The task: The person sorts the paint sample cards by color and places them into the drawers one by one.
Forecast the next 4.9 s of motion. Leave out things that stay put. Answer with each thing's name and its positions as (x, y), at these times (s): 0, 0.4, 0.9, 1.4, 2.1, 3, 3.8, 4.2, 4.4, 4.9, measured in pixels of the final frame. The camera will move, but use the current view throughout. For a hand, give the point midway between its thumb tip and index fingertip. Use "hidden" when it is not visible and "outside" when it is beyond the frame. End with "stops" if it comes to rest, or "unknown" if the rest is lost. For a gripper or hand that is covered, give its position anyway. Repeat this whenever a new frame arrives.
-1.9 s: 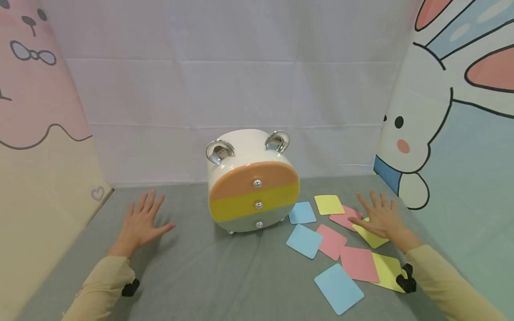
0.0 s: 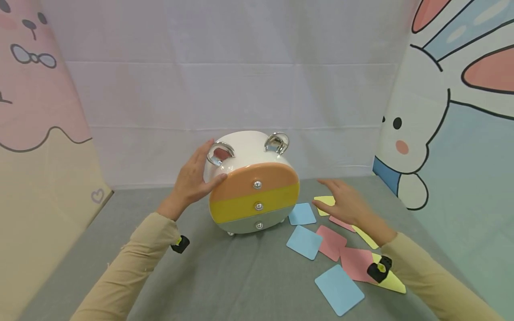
orange drawer: (254, 181) (254, 181) (254, 181) (254, 181) (253, 182) (258, 192) (261, 201) stops
right hand: (314, 192) (290, 190) (266, 189) (256, 187) (256, 186) (261, 197) (264, 209) (266, 210) (265, 210) (274, 216)

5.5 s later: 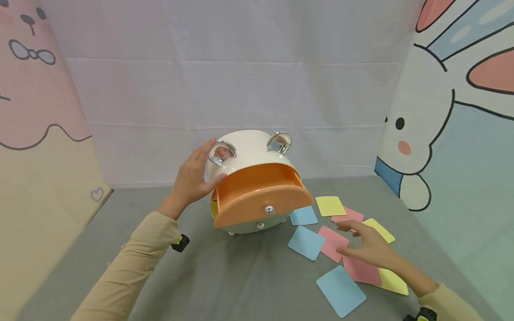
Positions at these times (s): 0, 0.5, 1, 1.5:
pink paint sample card: (361, 268) (361, 268) (361, 264) (366, 249)
right hand: (334, 237) (360, 264) (362, 267) (367, 252)

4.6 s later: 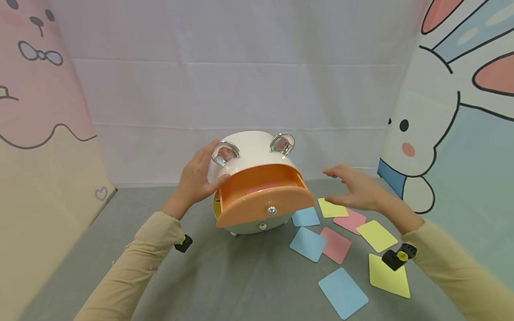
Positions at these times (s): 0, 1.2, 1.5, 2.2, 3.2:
pink paint sample card: (336, 245) (336, 245) (335, 245) (336, 245) (351, 211)
right hand: (323, 187) (337, 247) (336, 248) (346, 238) (366, 200)

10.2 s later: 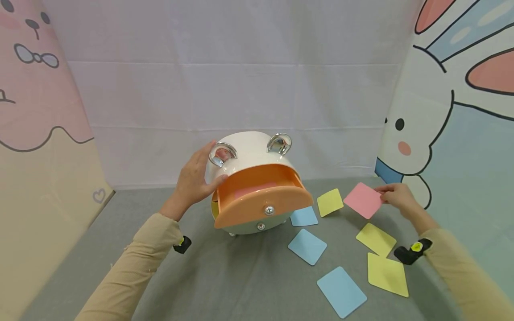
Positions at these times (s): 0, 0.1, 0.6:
pink paint sample card: (363, 201) (365, 195) (348, 164)
right hand: (378, 193) (379, 187) (362, 153)

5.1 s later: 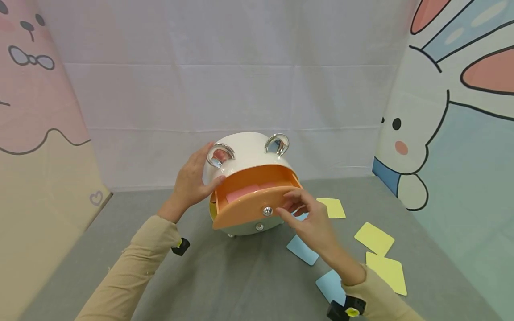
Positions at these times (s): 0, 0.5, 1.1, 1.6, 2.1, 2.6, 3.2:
orange drawer: (261, 204) (261, 204) (259, 201) (257, 192) (254, 186) stops
right hand: (278, 205) (267, 214) (264, 209) (260, 199) (257, 193) (256, 189) (256, 188)

